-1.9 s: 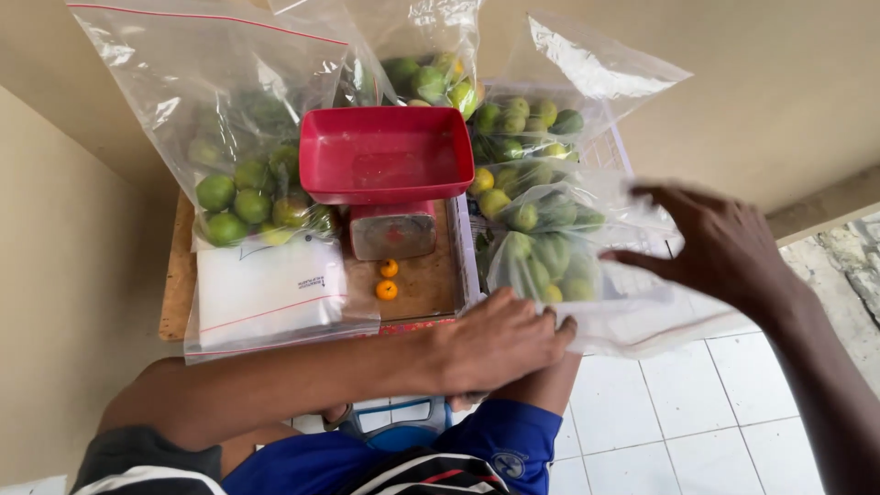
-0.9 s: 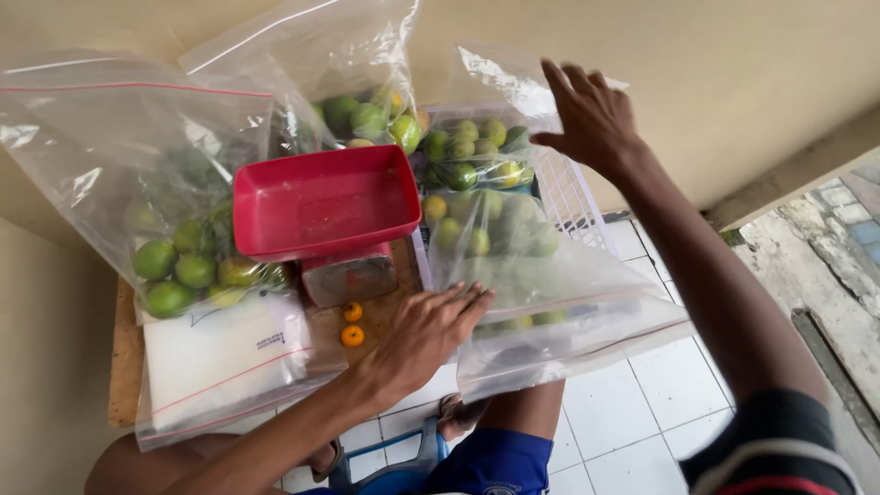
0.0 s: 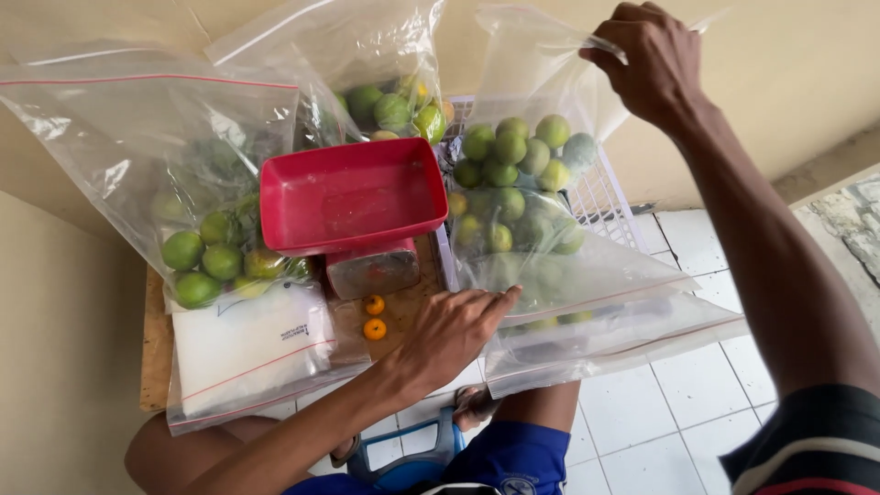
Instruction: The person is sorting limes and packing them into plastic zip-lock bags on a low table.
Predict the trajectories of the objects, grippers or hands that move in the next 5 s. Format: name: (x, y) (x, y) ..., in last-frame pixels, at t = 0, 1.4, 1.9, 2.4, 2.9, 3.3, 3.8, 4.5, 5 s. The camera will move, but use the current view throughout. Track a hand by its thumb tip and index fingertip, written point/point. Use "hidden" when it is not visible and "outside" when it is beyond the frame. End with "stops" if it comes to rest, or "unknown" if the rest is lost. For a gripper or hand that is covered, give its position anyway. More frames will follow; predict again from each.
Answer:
zip-lock bag of dull green limes: (525, 142) (636, 136) (614, 86) (672, 146) (681, 157) (641, 143) (626, 133) (543, 117) (522, 146)
single green lime: hidden (504, 176) (504, 176) (515, 166) (498, 161) (489, 158) (505, 142) (527, 289) (503, 306)
left hand: (480, 309)/(515, 285) (487, 315)/(517, 295) (485, 327)/(521, 305) (496, 199)/(523, 174) (496, 170)/(489, 120) (479, 180)/(482, 151) (516, 154)/(495, 129) (557, 305)/(513, 268) (522, 328)/(490, 305)
right hand: (584, 46)/(593, 48) outside outside outside outside outside outside outside (592, 49)/(564, 56)

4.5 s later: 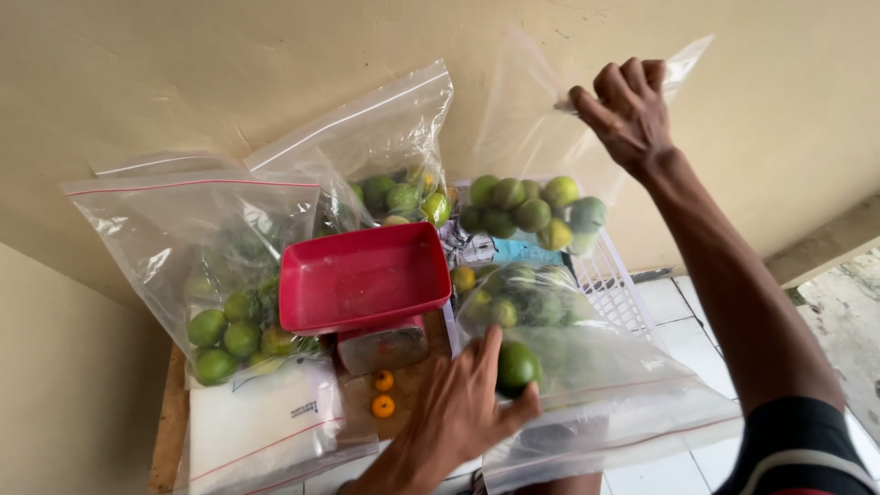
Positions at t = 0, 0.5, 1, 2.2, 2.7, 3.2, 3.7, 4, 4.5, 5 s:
zip-lock bag of dull green limes: (533, 199) (520, 224) (500, 232) (509, 241) stops
single green lime: (516, 367) (493, 384) (445, 358) (317, 267) (321, 265) (332, 265) stops
left hand: (543, 384)/(506, 344) (512, 408)/(484, 383) (459, 391)/(429, 336) (138, 341)/(148, 310) (151, 369)/(147, 333) (179, 376)/(165, 338) (193, 364)/(185, 320) (203, 354)/(200, 314) (482, 440)/(487, 382) (556, 392)/(537, 315)
right hand: (573, 91)/(582, 95) (575, 140)/(549, 147) (528, 252)/(532, 231) (340, 283)/(303, 248) (343, 280)/(303, 235) (358, 278)/(315, 236) (362, 277)/(328, 230) (366, 277)/(327, 233) (597, 417)/(560, 328) (535, 251)/(570, 141)

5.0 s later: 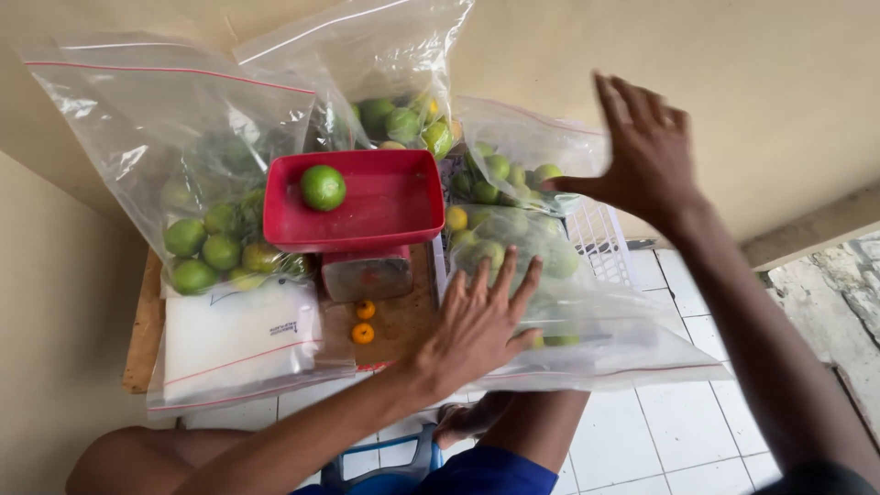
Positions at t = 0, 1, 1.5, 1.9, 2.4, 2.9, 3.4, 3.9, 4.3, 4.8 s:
zip-lock bag of limes: (561, 337) (561, 337) (561, 337) (561, 337) (561, 337) (561, 337) (554, 314) (559, 279) (559, 283) (543, 297)
zip-lock bag of green and yellow limes: (512, 245) (512, 245) (513, 236) (535, 234) (540, 215) (536, 222) stops
zip-lock bag of dull green limes: (509, 170) (519, 157) (472, 191) stops
left hand: (544, 333)/(536, 255) (461, 349)/(506, 293) (518, 253)/(525, 235) (541, 169)/(552, 157) (518, 98)/(525, 114) (465, 392)/(531, 350) (532, 276)/(540, 270) (546, 197)/(554, 180) (536, 174)/(549, 183) (509, 240)/(509, 220)
right hand: (544, 190)/(599, 74) (579, 88)/(590, 94) (577, 129)/(581, 75) (644, 188)/(624, 175) (640, 122)/(611, 118) (615, 170)/(606, 97) (666, 274)/(624, 265) (632, 201)/(630, 204) (650, 190)/(620, 186) (631, 188)/(618, 167)

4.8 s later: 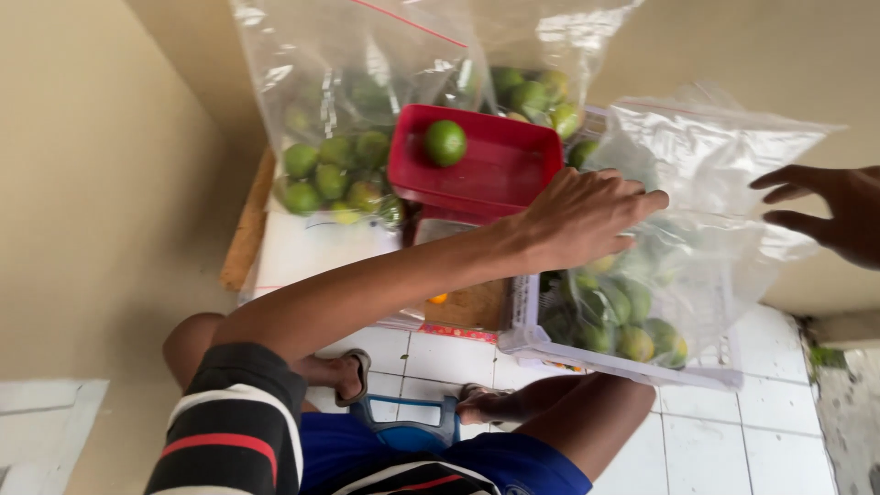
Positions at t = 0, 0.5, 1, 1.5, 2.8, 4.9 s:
zip-lock bag of limes: (639, 296) (622, 315) (630, 322) (640, 305) stops
large red-striped zip-lock bag of limes: (344, 127) (344, 127) (344, 127) (338, 127) (331, 134) (345, 145)
right hand: (764, 210)/(753, 185) (666, 292)/(670, 179) (701, 388)/(681, 361) (731, 223)/(753, 196) (705, 252)/(708, 219) unknown

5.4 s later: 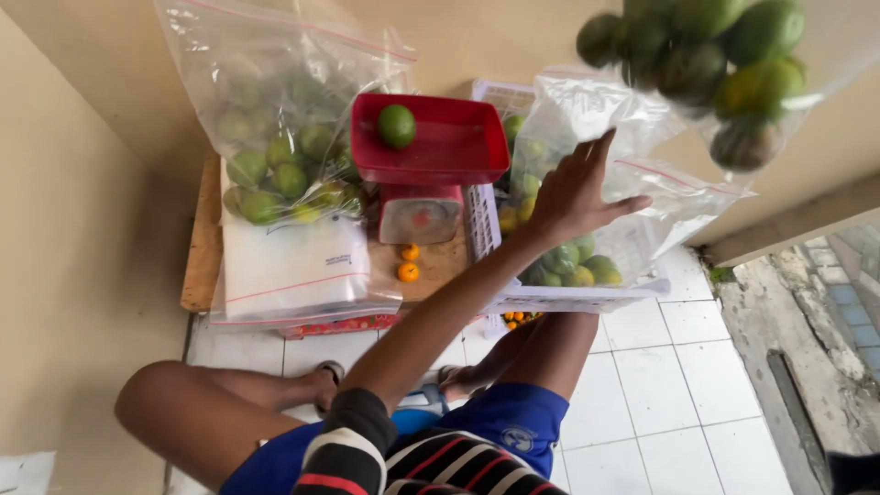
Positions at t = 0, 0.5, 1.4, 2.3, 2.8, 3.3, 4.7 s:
zip-lock bag of limes: (591, 250) (592, 269) (596, 282) stops
white-striped zip-lock bag of limes: hidden (656, 148) (580, 213) hidden hidden (567, 217) (549, 222)
large red-striped zip-lock bag of limes: (282, 135) (282, 135) (282, 135) (282, 135) (282, 135) (282, 135) (277, 156)
left hand: (648, 201)/(614, 130) (587, 304)/(619, 294) (562, 140)/(560, 140) unknown

